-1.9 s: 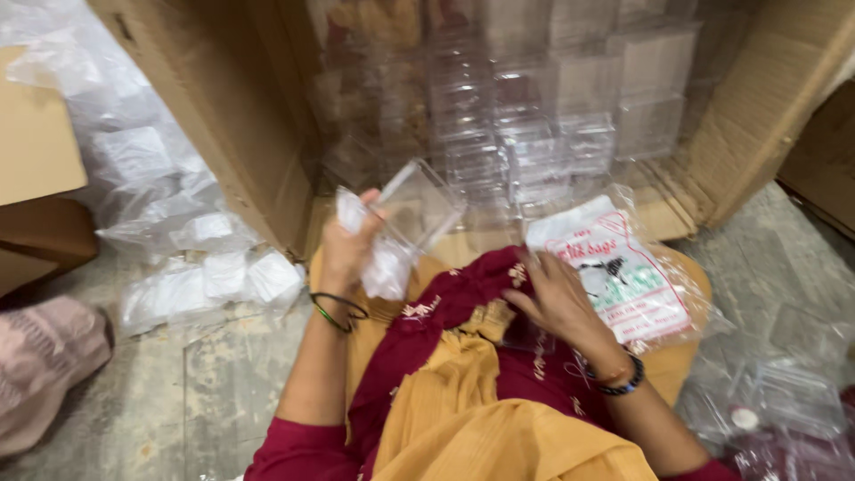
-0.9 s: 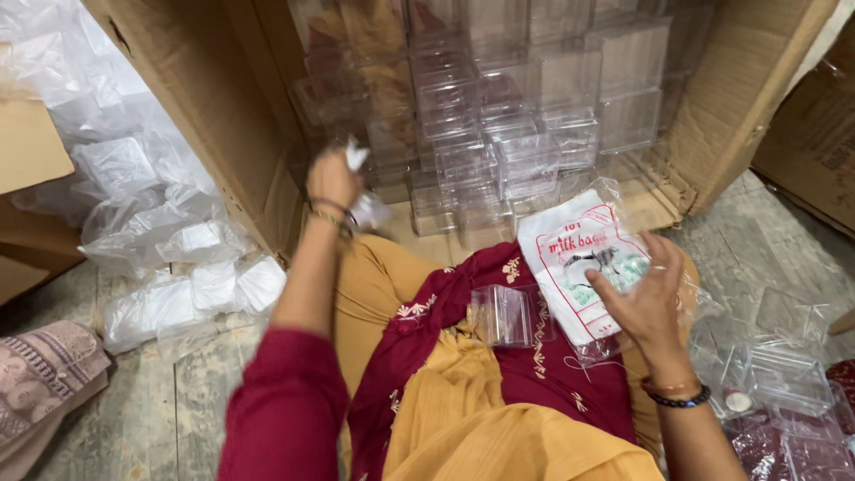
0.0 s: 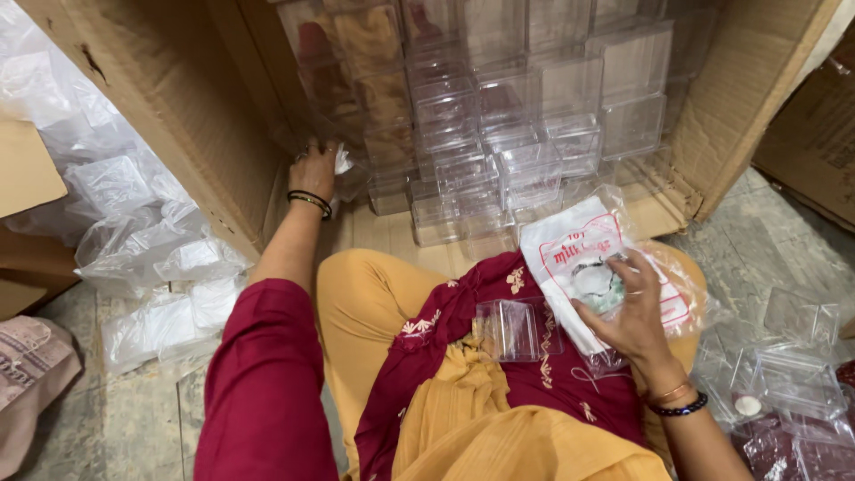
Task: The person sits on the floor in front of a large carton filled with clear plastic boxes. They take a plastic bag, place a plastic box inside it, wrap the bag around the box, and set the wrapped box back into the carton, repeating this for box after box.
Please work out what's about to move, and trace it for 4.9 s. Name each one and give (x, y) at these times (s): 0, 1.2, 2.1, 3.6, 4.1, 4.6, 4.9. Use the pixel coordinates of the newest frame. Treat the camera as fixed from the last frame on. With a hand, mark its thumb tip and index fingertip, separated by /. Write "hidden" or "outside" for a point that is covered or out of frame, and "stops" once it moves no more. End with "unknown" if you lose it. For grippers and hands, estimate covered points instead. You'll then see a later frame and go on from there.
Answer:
bunch of thin plastic bags: (343, 167) (331, 251) (302, 253) (403, 323) (385, 358) (446, 329) (441, 325)
clear plastic box: (508, 330) (498, 259) (433, 201) (441, 194) stops
clear plastic box: hidden hidden hidden hidden (392, 308) (470, 289) (465, 279)
left hand: (334, 169)/(333, 142) (415, 248)/(391, 227) (382, 227)/(376, 222) (446, 308)/(385, 249) (323, 302)/(367, 261) (426, 292)/(446, 238) (440, 305)/(439, 234)
right hand: (577, 301)/(617, 254) (518, 282)/(531, 234) (447, 216)/(443, 181) (447, 338)/(451, 283) (536, 301)/(529, 283) (476, 301)/(486, 245) (473, 318)/(484, 258)

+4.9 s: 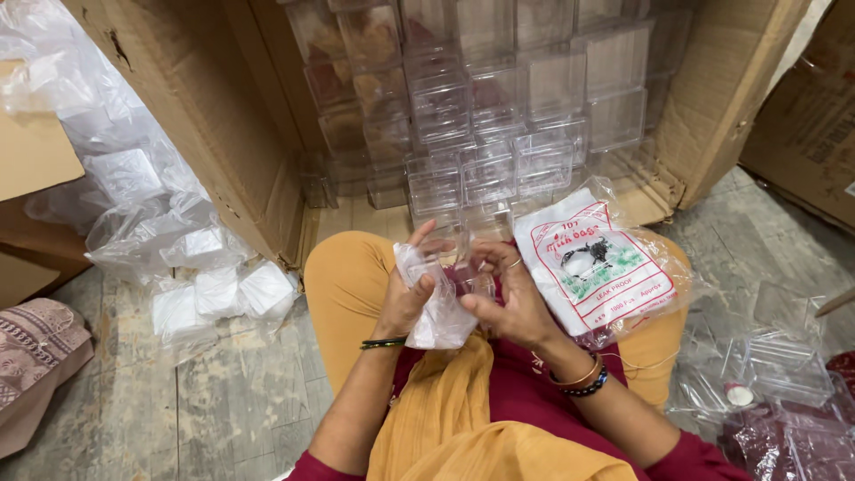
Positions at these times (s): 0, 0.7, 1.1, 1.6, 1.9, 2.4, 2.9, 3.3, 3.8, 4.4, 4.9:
bunch of thin plastic bags: (434, 307) (436, 339) (425, 348) (367, 243) (342, 220) (331, 251) (389, 315) (399, 320) (426, 299) (360, 299) (442, 265)
clear plastic box: (457, 262) (456, 296) (447, 289) (460, 187) (448, 198) (435, 188) stops
clear plastic box: (318, 183) (318, 183) (318, 183) (322, 188) (325, 192) (329, 197) (411, 281) (423, 282) (459, 266) hidden hidden
left hand: (432, 283)/(434, 223) (438, 285)/(458, 261) (435, 311)/(428, 286) (361, 198)/(342, 197) (327, 160)/(310, 162) (342, 210)/(307, 202) (412, 300)/(392, 229) (434, 311)/(403, 236) (431, 261)/(420, 230) (332, 239)/(347, 242) (427, 228)/(441, 216)
right hand: (466, 301)/(476, 244) (464, 352)/(464, 266) (444, 334)/(449, 263) (466, 207)/(473, 163) (463, 220)/(468, 183) (422, 257)/(444, 191) (425, 320)/(428, 238) (432, 332)/(438, 246) (498, 257)/(503, 215) (493, 323)/(500, 280) (463, 279)/(463, 244)

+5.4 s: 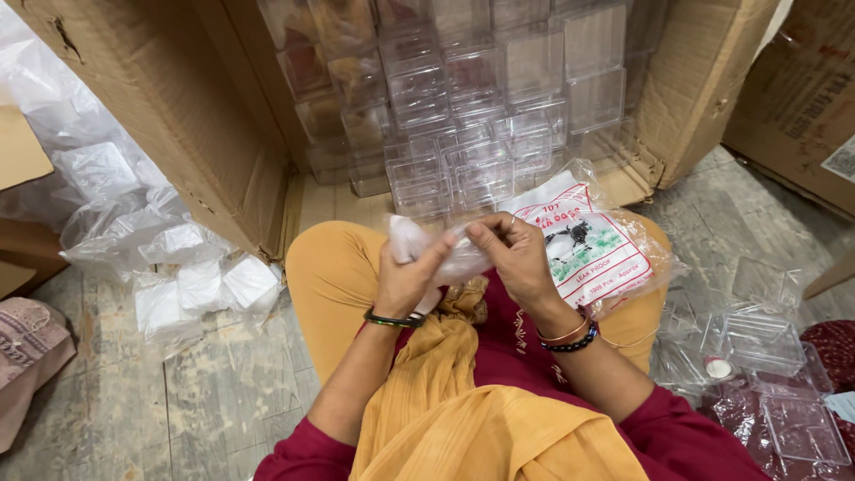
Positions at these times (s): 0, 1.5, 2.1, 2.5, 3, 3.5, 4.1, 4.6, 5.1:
bunch of thin plastic bags: (441, 254) (418, 260) (363, 355) (312, 395) (263, 342) (370, 247) (423, 274) (448, 243) (463, 244)
clear box in thin plastic bag: hidden (426, 213) (384, 314) (265, 316) (197, 272) (188, 308) stops
left hand: (448, 241)/(444, 236) (391, 186)/(395, 179) (345, 314)/(354, 313) (280, 339)/(317, 341) (218, 282)/(213, 301) (367, 230)/(362, 212) (420, 231)/(424, 246) (430, 189)/(436, 184) (440, 181)/(446, 192)
right hand: (471, 231)/(466, 229) (456, 184)/(458, 193) (392, 269)/(391, 272) (383, 304)/(388, 295) (432, 268)/(436, 259) (394, 238)/(390, 217) (446, 229)/(443, 236) (502, 186)/(507, 176) (507, 174)/(506, 191)

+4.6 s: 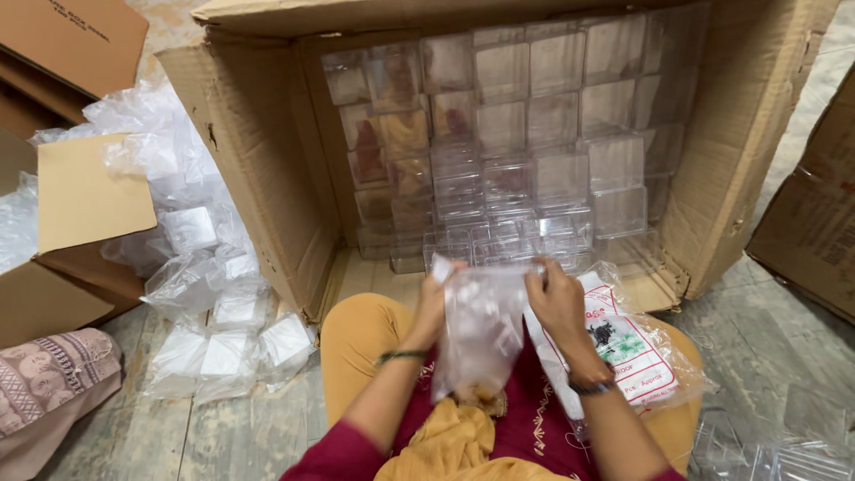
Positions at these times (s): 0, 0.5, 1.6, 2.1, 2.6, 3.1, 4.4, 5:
bunch of thin plastic bags: (474, 327) (489, 331) (283, 366) (413, 317) (451, 340) (420, 330) (339, 466) (347, 320)
clear box in thin plastic bag: hidden (503, 287) (242, 317) (232, 318) stops
clear box in thin plastic bag: hidden hidden hidden hidden hidden hidden (328, 373) (225, 300)
left hand: (462, 274)/(469, 270) (472, 268)/(477, 278) (239, 312)/(248, 341) (402, 279)/(417, 269) (450, 297)/(453, 301) (414, 259)/(420, 259) (302, 396)/(315, 369) (311, 282)/(335, 268)
right hand: (531, 279)/(537, 270) (537, 268)/(535, 284) (470, 335)/(471, 336) (438, 302)/(440, 288) (480, 297)/(478, 301) (470, 267)/(471, 256) (382, 334)/(385, 326) (399, 327)/(401, 286)

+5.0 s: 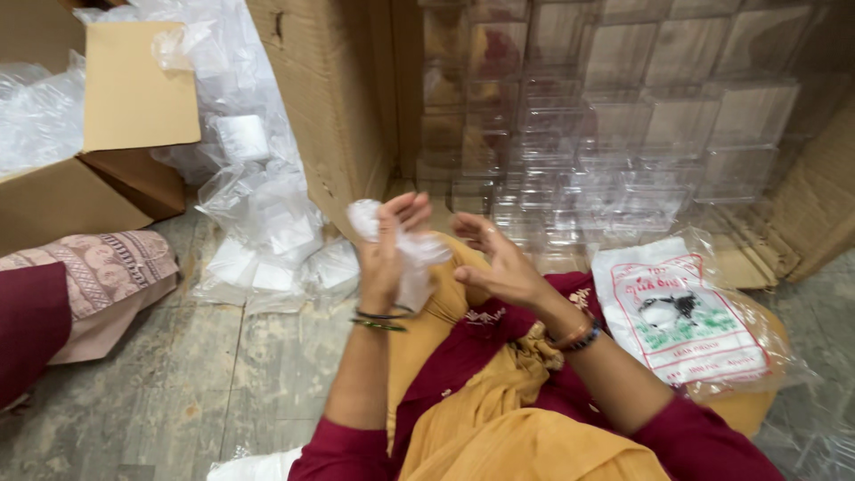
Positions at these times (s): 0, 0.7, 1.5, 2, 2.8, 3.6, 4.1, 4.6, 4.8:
bunch of thin plastic bags: (405, 254) (500, 266) (489, 287) (525, 260) (429, 363) (264, 216) (488, 238) (515, 269) (516, 265)
clear box in thin plastic bag: hidden hidden hidden (560, 184) (490, 326) (290, 212) hidden hidden hidden
left hand: (374, 210)/(396, 198) (516, 237)/(514, 233) (501, 231)/(510, 228) (532, 180)/(537, 188) (452, 307)/(469, 299) (286, 207)/(273, 216) (461, 188)/(487, 192) (529, 235)/(522, 228) (529, 238)/(526, 230)
right hand: (462, 269)/(466, 226) (545, 246)/(541, 242) (571, 241)/(572, 230) (592, 195)/(593, 183) (471, 254)/(471, 248) (500, 262)/(503, 253) (529, 241)/(529, 232) (566, 240)/(564, 228) (557, 239)/(555, 233)

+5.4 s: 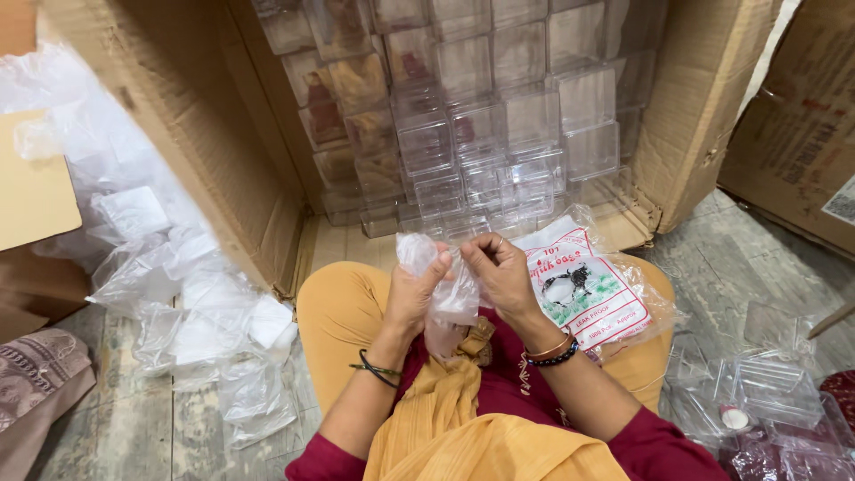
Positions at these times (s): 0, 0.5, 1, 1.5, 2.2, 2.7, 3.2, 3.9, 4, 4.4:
bunch of thin plastic bags: (441, 287) (457, 286) (477, 261) (351, 358) (372, 446) (256, 388) (419, 249) (445, 279) (451, 276) (428, 276)
clear box in thin plastic bag: hidden hidden (497, 223) (360, 321) (382, 364) (215, 333) (209, 329) (209, 329) (209, 329) hidden
left hand: (444, 257)/(442, 254) (456, 216)/(465, 210) (471, 200)/(476, 208) (324, 311)/(332, 297) (351, 366)/(372, 356) (240, 319)/(214, 340) (383, 215)/(413, 216) (442, 249)/(443, 250) (441, 241)/(442, 255) (393, 252)/(401, 254)
right hand: (468, 249)/(468, 253) (533, 220)/(533, 207) (529, 200)/(522, 210) (396, 283)/(388, 293) (359, 327)/(364, 328) (426, 289)/(437, 285) (442, 264)/(446, 246) (475, 237)/(471, 253) (478, 231)/(471, 247) (483, 233)/(476, 233)

